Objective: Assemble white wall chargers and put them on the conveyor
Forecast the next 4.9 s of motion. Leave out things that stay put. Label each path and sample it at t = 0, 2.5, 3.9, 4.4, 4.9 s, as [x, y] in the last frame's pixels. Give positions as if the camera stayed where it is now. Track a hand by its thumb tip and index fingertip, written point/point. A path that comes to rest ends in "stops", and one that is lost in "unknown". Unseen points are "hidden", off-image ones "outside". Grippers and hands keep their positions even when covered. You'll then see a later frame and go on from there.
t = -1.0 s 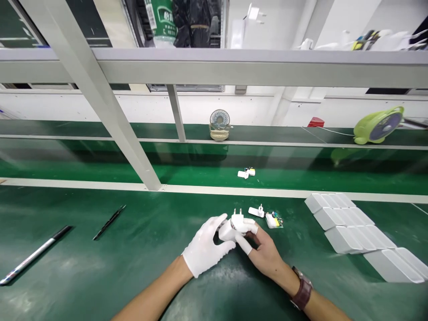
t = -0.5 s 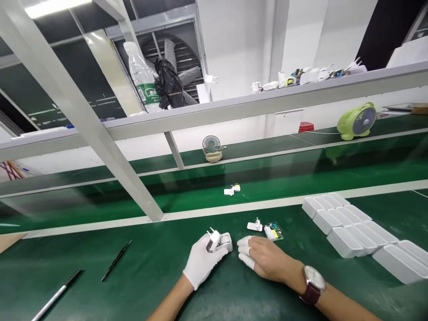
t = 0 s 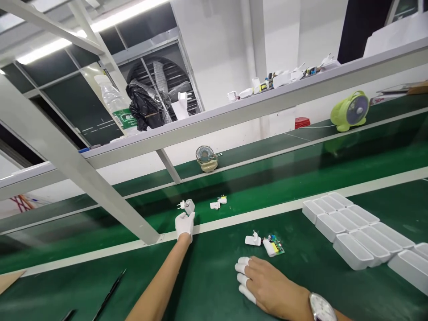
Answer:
white charger housing: [352, 251] [345, 254] [221, 270] [227, 282] [228, 283]
circuit board with wired plug cap: [222, 200] hidden [222, 272] [216, 276] [216, 278]

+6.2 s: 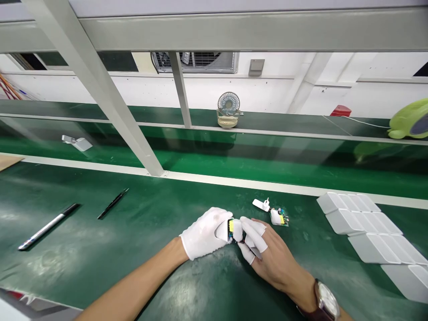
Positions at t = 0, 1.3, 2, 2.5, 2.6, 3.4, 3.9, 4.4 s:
white charger housing: [223, 230] hidden [231, 225] [227, 232] [228, 225] [224, 229] stops
right hand: [246, 244]/[242, 224] [255, 241]/[247, 220] [241, 240]/[232, 230] [239, 239]/[228, 230] [241, 236]/[232, 228] [238, 240]/[233, 226] [235, 240]/[229, 231] [234, 243]/[231, 228]

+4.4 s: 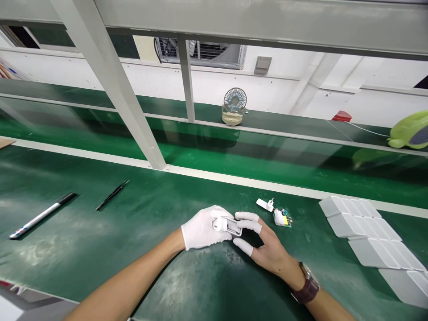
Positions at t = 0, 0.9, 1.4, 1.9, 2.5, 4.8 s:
white charger housing: [230, 227] [233, 228] [238, 229] [258, 235] [248, 237] [312, 149]
left hand: [232, 239]/[235, 224] [234, 239]/[235, 223] [231, 247]/[230, 199] [234, 242]/[227, 195] [239, 241]/[237, 213] [354, 246]/[366, 239]
right hand: [239, 241]/[237, 226] [239, 238]/[235, 223] [247, 233]/[241, 222] [246, 221]/[237, 212] [245, 221]/[231, 222] unknown

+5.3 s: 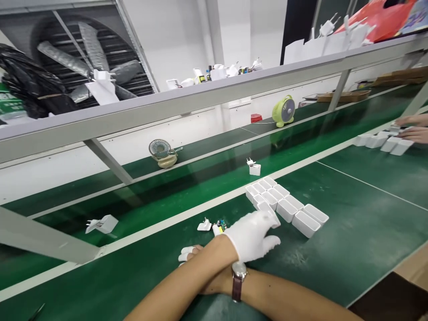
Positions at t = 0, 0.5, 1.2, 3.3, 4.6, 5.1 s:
white charger housing: [269, 215] [161, 250] [168, 265] hidden [177, 285] [176, 285]
circuit board with wired plug cap: [220, 227] [220, 227] [209, 255] [167, 284] [162, 287] [164, 286]
left hand: [272, 238]/[277, 227] [160, 255]/[163, 239] [166, 281]/[156, 247] unknown
right hand: [186, 281]/[181, 272] [185, 276]/[182, 272] [213, 244]/[217, 242] [188, 289]/[173, 268] [183, 292]/[167, 266] [183, 292]/[167, 268]

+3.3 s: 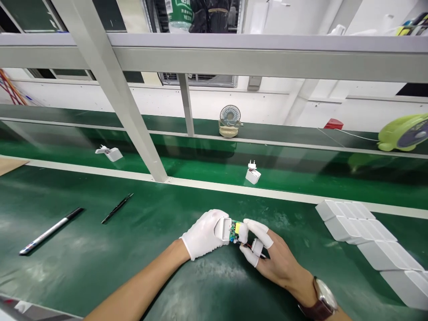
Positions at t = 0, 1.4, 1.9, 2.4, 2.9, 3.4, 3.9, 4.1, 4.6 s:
white charger housing: hidden [226, 233] [226, 233] [230, 236] [230, 228] [230, 233] [228, 230] [227, 225] [229, 230]
right hand: [249, 247]/[248, 223] [248, 246]/[247, 219] [247, 247]/[245, 220] [244, 249]/[243, 222] [251, 241]/[242, 225] [243, 245]/[232, 234] [238, 240]/[228, 231] [239, 236]/[230, 227] [235, 241]/[233, 223]

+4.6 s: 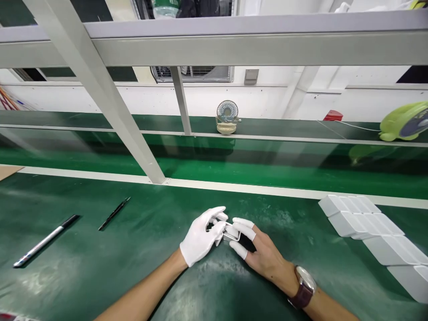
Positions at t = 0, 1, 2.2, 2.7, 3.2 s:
left hand: [224, 222]/[225, 210] [228, 227]/[229, 212] [225, 228]/[224, 222] [232, 238]/[232, 217] [233, 240]/[229, 216]
right hand: [237, 244]/[234, 225] [238, 245]/[232, 231] [241, 236]/[236, 223] [245, 220]/[240, 241] [243, 236]/[240, 223]

